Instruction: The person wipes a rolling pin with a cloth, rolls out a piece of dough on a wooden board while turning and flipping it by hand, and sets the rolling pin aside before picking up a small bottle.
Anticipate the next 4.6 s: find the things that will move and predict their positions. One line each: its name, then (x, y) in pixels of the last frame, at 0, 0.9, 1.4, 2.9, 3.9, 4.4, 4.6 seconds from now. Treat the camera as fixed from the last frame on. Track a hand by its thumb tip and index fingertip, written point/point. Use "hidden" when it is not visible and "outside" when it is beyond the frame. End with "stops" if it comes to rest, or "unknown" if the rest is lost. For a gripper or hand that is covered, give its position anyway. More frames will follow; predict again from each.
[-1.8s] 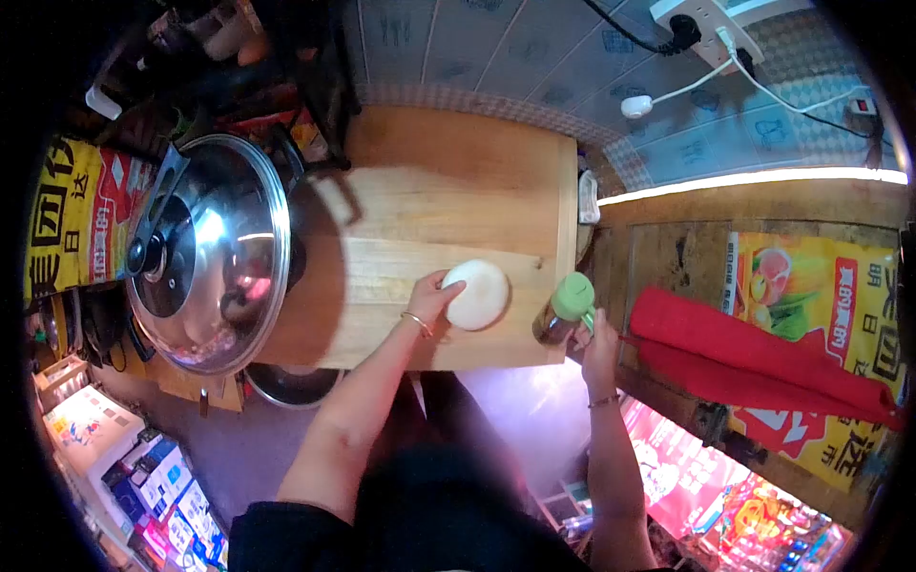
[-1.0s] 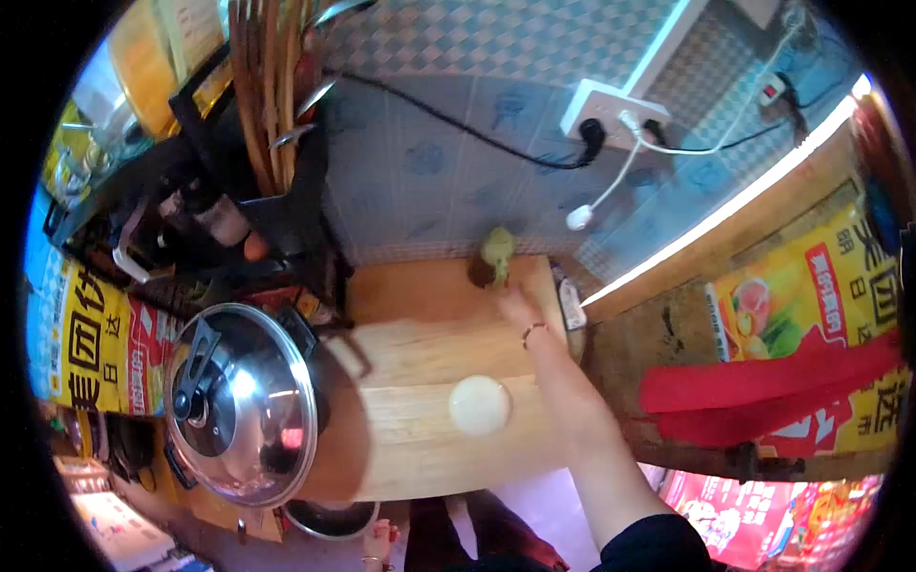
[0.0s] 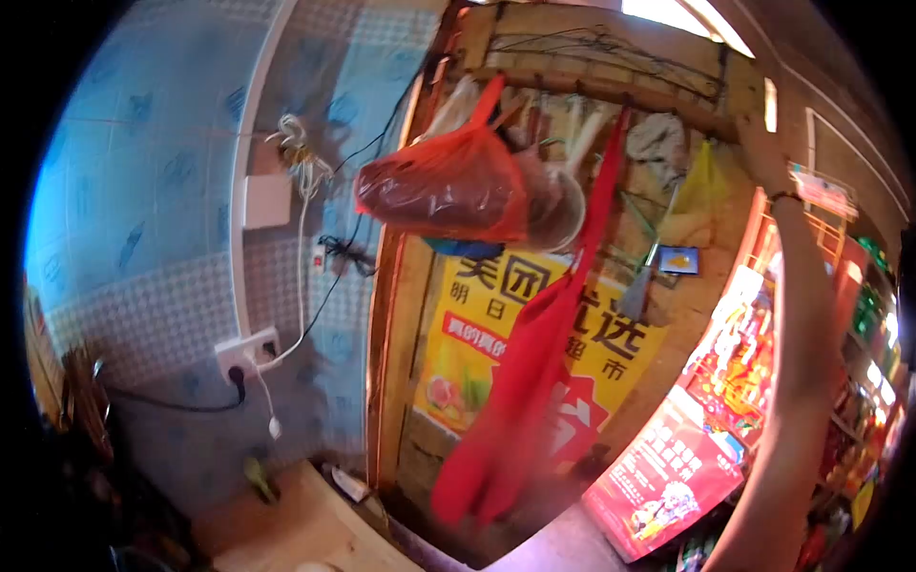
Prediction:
long wooden rolling pin: (615, 94) outside hidden outside outside outside outside
gray cloth: hidden hidden hidden outside (388, 570) outside outside
right hand: (742, 133)/(740, 119) outside unknown

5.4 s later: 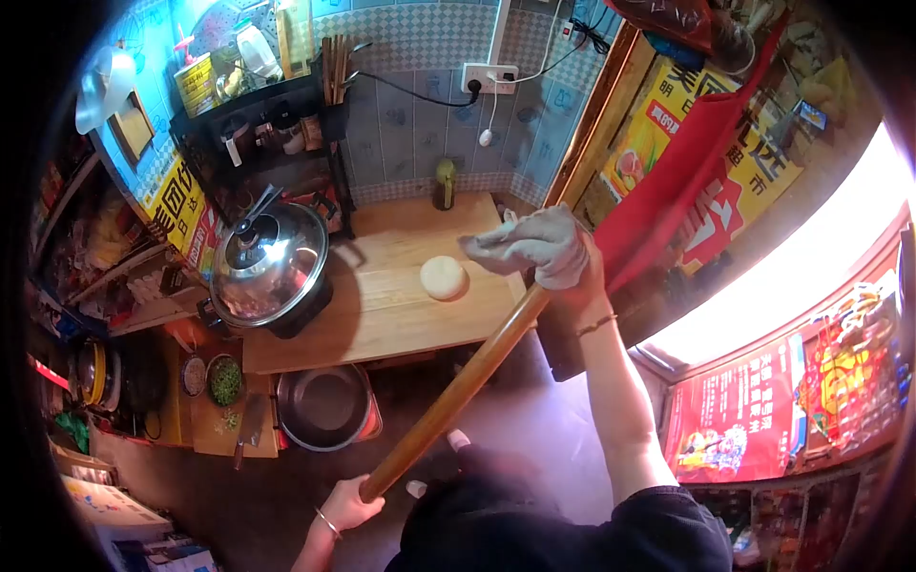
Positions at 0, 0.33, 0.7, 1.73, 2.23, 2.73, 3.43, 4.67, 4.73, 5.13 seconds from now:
long wooden rolling pin: (479, 366) (463, 358) (441, 244) (429, 380) hidden hidden (197, 362) (443, 255) (442, 255) (436, 258)
gray cloth: (534, 246) (491, 307) (448, 349) (448, 362) hidden hidden (347, 348) hidden hidden hidden
wooden door with poster: (701, 154) (701, 154) (701, 154) (701, 154) (701, 154) (686, 161) (645, 179) stops
left hand: (383, 496)/(376, 488) (391, 460)/(380, 453) (411, 437)/(375, 385) (293, 463)/(283, 463) unknown
right hand: (577, 224)/(552, 214) (485, 301)/(492, 290) (438, 367)/(444, 339) (484, 338)/(482, 332) unknown

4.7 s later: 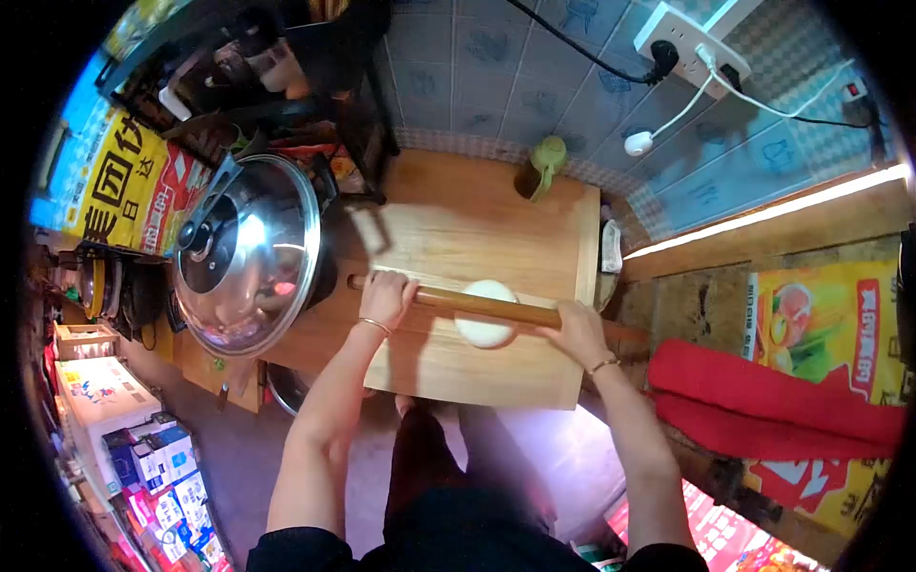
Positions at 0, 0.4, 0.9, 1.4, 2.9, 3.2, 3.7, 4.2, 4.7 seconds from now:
round white dough: (487, 313) (488, 309) (490, 308) (487, 314) (490, 285) (492, 287) (489, 315) (487, 309) (490, 302)
long wooden rolling pin: (495, 307) (487, 292) (487, 291) (486, 308) (493, 253) (490, 262) (516, 275) (480, 315) (482, 296)
left hand: (419, 291)/(406, 294) (411, 255)/(408, 257) (418, 252)/(415, 245) (409, 284)/(406, 279) (429, 208)/(425, 206) (412, 249)/(404, 246) (465, 321)/(452, 327) (402, 289)/(404, 291) (407, 269)/(405, 273)
right hand: (544, 325)/(562, 319) (550, 280)/(558, 268) (553, 292)/(559, 274) (546, 303)/(549, 296) (546, 234)/(549, 236) (541, 268)/(550, 282) (573, 312)/(575, 329) (545, 306)/(548, 308) (547, 282)/(549, 281)

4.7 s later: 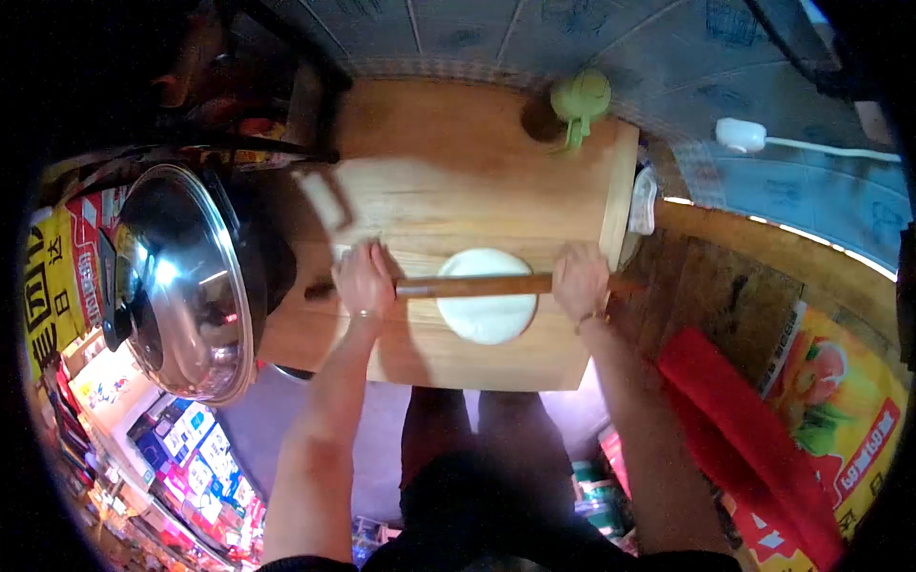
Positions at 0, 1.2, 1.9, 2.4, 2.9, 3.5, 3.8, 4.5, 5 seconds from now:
round white dough: (487, 296) (489, 264) (490, 263) (487, 256) (493, 270) (485, 342) (485, 320) (487, 309) (486, 294)
long wooden rolling pin: (477, 286) (482, 236) (482, 249) (478, 210) (520, 231) (482, 332) (480, 317) (476, 312) (476, 270)
left hand: (376, 257)/(376, 257) (371, 197)/(369, 201) (375, 239)/(371, 234) (371, 162)/(363, 166) (459, 251)/(442, 254) (417, 352)/(409, 340) (378, 303)/(379, 300) (381, 303)/(383, 303) (372, 242)/(373, 249)
right hand: (561, 265)/(563, 259) (561, 211)/(563, 209) (553, 223)/(556, 222) (544, 168)/(554, 177) (598, 278)/(600, 290) (555, 318)/(562, 322) (553, 286)/(557, 284) (555, 285)/(557, 286) (550, 238)/(554, 238)

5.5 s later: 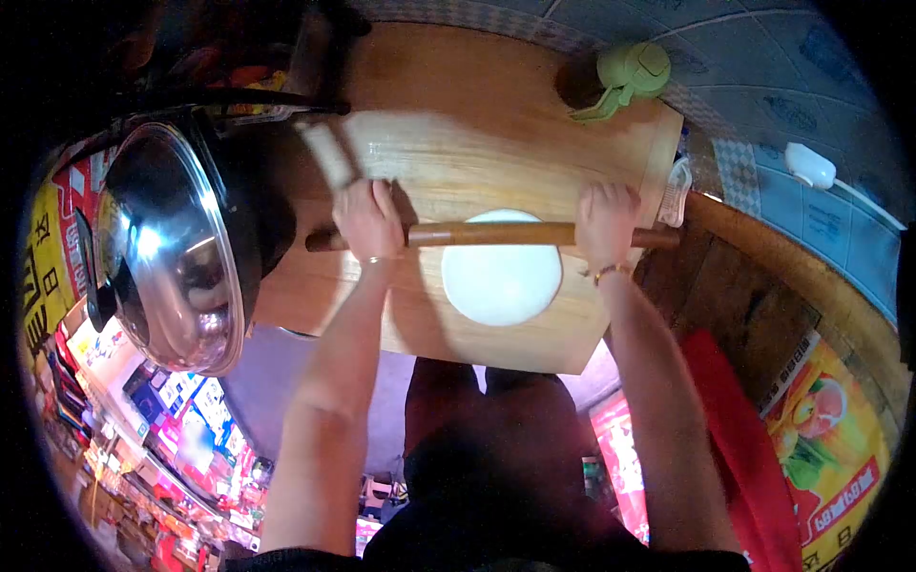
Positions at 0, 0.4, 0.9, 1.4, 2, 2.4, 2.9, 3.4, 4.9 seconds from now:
round white dough: (501, 269) (502, 264) (501, 260) (502, 263) (502, 290) (494, 301) (496, 291) (497, 285) (498, 277)
long wooden rolling pin: (492, 233) (495, 220) (497, 216) (491, 209) (541, 248) (489, 321) (486, 310) (492, 273) (490, 271)
left hand: (382, 193)/(379, 199) (379, 182)/(378, 186) (385, 167)/(379, 171) (369, 175)/(362, 170) (455, 297)/(446, 296) (381, 302)/(380, 293) (379, 282)/(380, 281) (382, 232)/(383, 235) (382, 240)/(380, 238)
right hand: (583, 207)/(583, 206) (581, 196)/(583, 195) (574, 180)/(579, 187) (562, 195)/(580, 206) (608, 298)/(607, 313) (581, 306)/(588, 302) (582, 292)/(585, 290) (593, 257)/(594, 256) (585, 257)/(584, 255)

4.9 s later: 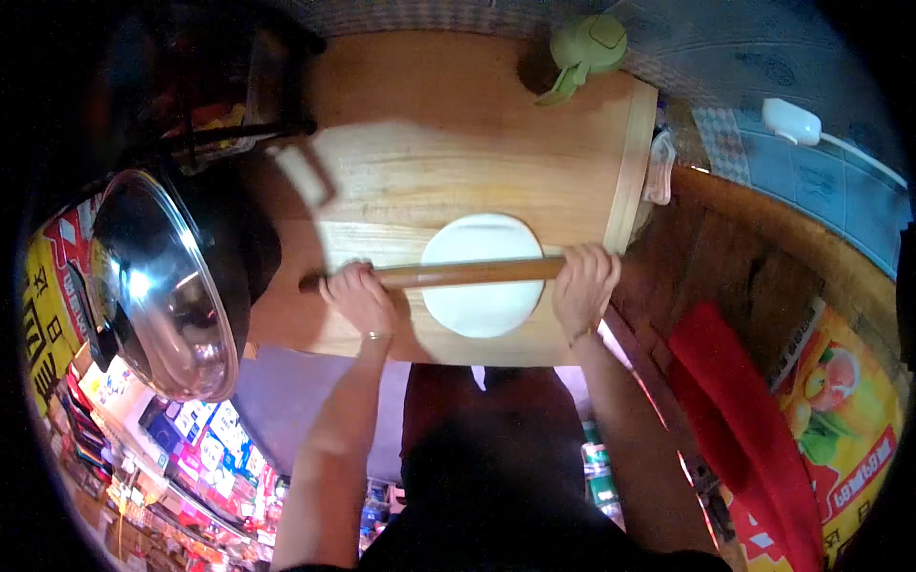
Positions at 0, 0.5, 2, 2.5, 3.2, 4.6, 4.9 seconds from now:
round white dough: (482, 276) (485, 267) (478, 314) (480, 307) (481, 297) (484, 285) (484, 288)
long wooden rolling pin: (472, 272) (475, 213) (474, 343) (475, 324) (475, 299) (483, 230) (483, 267)
left hand: (362, 253)/(361, 250) (365, 151)/(358, 153) (365, 316)/(361, 307) (368, 296)/(368, 289) (370, 272)/(372, 270) (371, 184)/(368, 184) (376, 244)/(375, 236)
right hand: (569, 247)/(568, 245) (564, 165)/(570, 173) (552, 338)/(556, 331) (562, 314)/(564, 306) (567, 280)/(566, 276) (572, 208)/(571, 201) (559, 251)/(564, 243)

